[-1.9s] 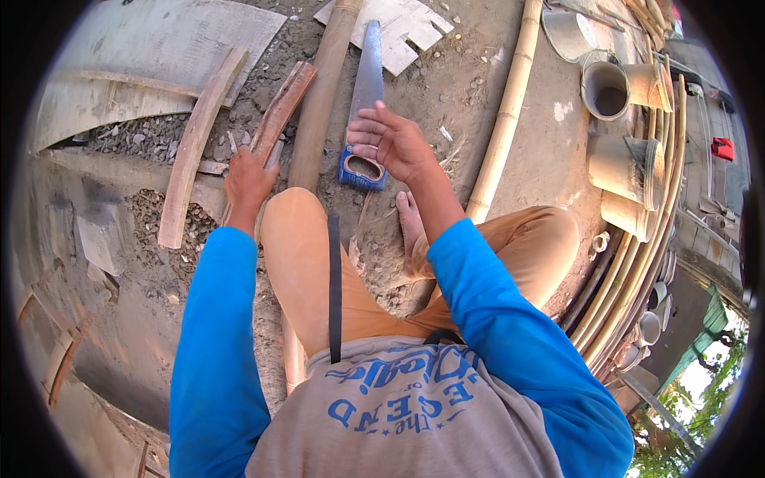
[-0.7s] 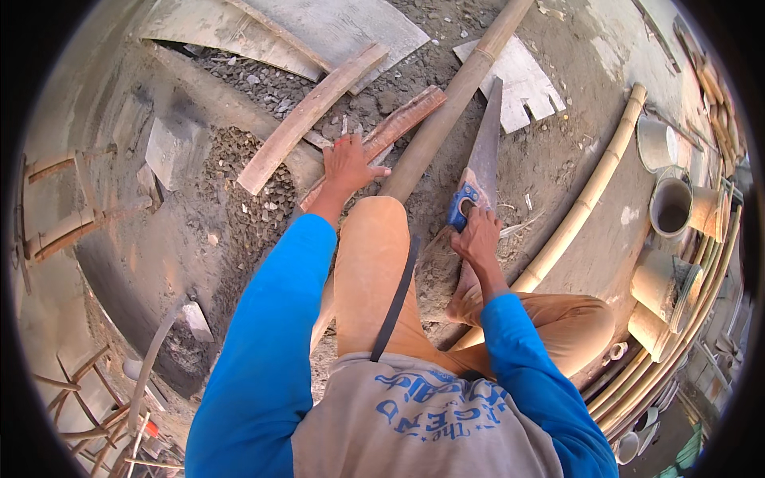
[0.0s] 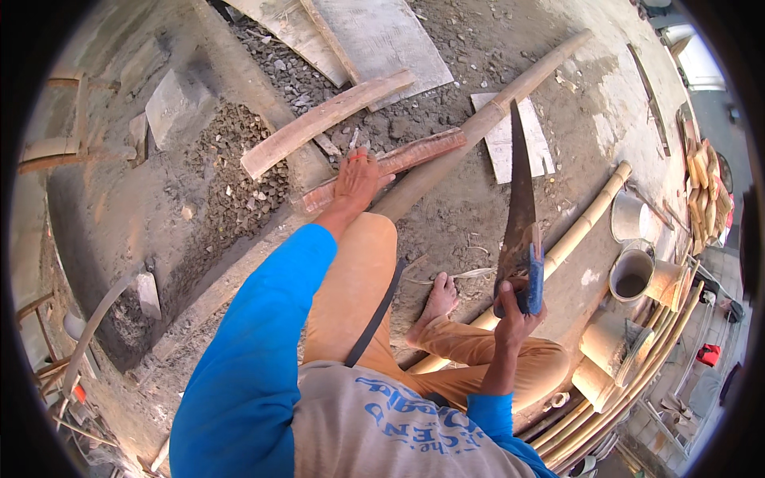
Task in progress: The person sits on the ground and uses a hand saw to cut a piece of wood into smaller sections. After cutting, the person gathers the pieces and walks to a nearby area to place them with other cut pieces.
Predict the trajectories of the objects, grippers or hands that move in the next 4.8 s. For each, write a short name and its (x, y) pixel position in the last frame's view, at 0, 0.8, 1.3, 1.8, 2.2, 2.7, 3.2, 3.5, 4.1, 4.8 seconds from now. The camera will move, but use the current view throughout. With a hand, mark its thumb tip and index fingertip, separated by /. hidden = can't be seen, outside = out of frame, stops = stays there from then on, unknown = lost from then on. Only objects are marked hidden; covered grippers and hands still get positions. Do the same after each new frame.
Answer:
hand saw with blue handle: (521, 215) (456, 209) (438, 209) (424, 218) (422, 216) (420, 208) (423, 219) (423, 216) (420, 200) (415, 192)
reddish-brown wood piece: (384, 165) (390, 161) (394, 158) (394, 156) stops
left hand: (391, 179)/(370, 160) (385, 178)/(375, 155) (395, 161)/(379, 149) (394, 148)/(377, 153) (395, 147)/(375, 152) (394, 149)/(375, 152) (395, 152)/(375, 156) (397, 152)/(377, 156) (397, 152)/(377, 158) (386, 148)/(375, 155)
right hand: (506, 282)/(509, 285) (452, 281)/(462, 286) (437, 282)/(445, 285) (427, 286)/(436, 286) (429, 280)/(444, 260) (433, 282)/(449, 247) (434, 297)/(445, 263) (435, 289)/(447, 253) (436, 267)/(443, 237) (431, 256)/(430, 251)

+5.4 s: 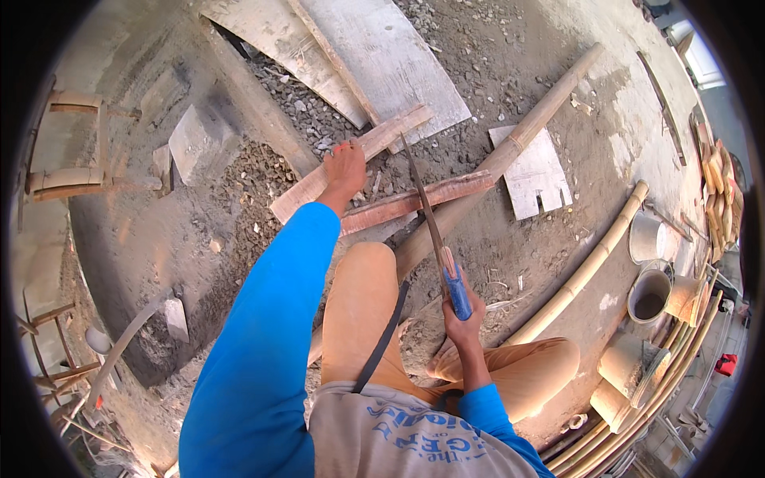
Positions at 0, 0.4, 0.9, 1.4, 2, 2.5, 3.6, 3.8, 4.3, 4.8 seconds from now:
hand saw with blue handle: (434, 231) (435, 235) (443, 242) (441, 242) (439, 241) (443, 221) (449, 282) (447, 241) (439, 213) (443, 216)
long pale wood plank: (348, 158) (318, 128) (325, 127) stops
left hand: (356, 166)/(349, 141) (353, 131)/(343, 115) (416, 199)/(402, 195) (408, 192)/(400, 195) (410, 192)/(402, 197) (411, 192)/(405, 195) (414, 199)/(397, 195) (425, 205)/(407, 200) stops
right hand: (447, 299)/(455, 273) (448, 302)/(456, 272) (451, 307)/(462, 278) (448, 306)/(448, 296) (446, 304)/(454, 280) (453, 281)/(455, 266) (458, 338)/(465, 314) (455, 298)/(455, 286) (448, 282)/(458, 252) (453, 275)/(454, 275)

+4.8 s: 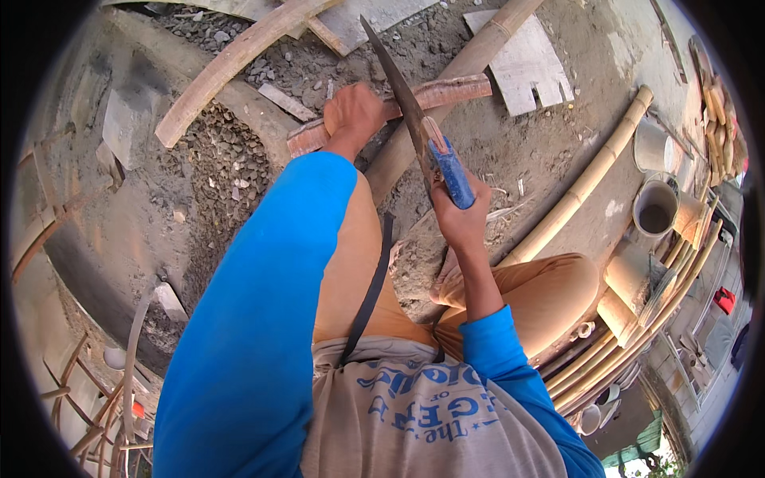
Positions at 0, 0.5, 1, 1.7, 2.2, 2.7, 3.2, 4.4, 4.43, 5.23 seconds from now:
hand saw with blue handle: (415, 119) (420, 141) (434, 188) (409, 108) (410, 114) (418, 133) (427, 175) (406, 97) (410, 108) (416, 123)
left hand: (387, 109)/(365, 102) (381, 115)/(360, 114) (366, 92)/(358, 97) (378, 93)/(364, 93) (370, 102)/(362, 102) (370, 105)/(363, 109) (365, 84)/(358, 88) (368, 87)/(360, 89) stops
right hand: (440, 193)/(441, 192) (442, 217)/(447, 179) (456, 266)/(463, 229) (427, 171)/(433, 134) (430, 193)/(434, 152) (440, 204)/(443, 165) (449, 247)/(459, 210) (429, 166)/(432, 127) (436, 182)/(439, 143) (443, 211)/(449, 172)

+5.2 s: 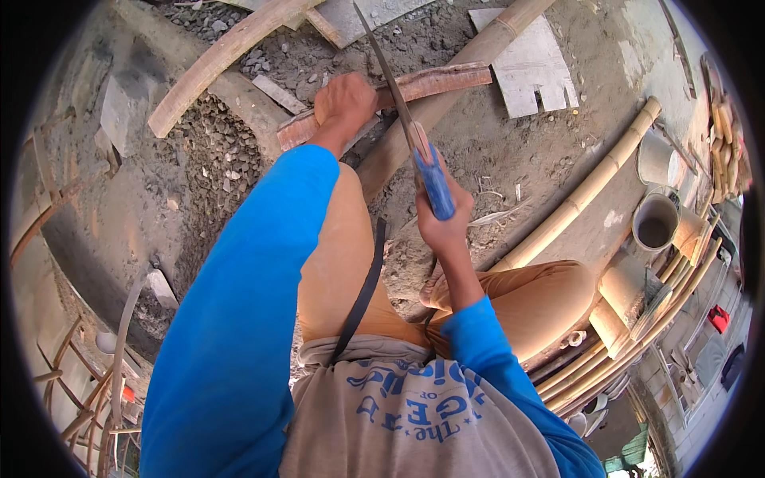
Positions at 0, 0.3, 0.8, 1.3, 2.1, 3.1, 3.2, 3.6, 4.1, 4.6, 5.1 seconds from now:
hand saw with blue handle: (408, 122) (433, 214) (428, 189) (415, 144) (441, 210) (417, 147) (406, 114) (409, 106) (406, 109) (417, 146) (413, 144)
right hand: (431, 214)/(440, 174) (451, 275)/(461, 236) (447, 254)/(454, 212) (436, 226)/(442, 185) (458, 265)/(465, 221) (446, 238)/(451, 195) (433, 196)/(438, 155) (435, 200)/(440, 162) (432, 195)/(437, 156) (439, 225)/(446, 187) (434, 212)/(438, 173)

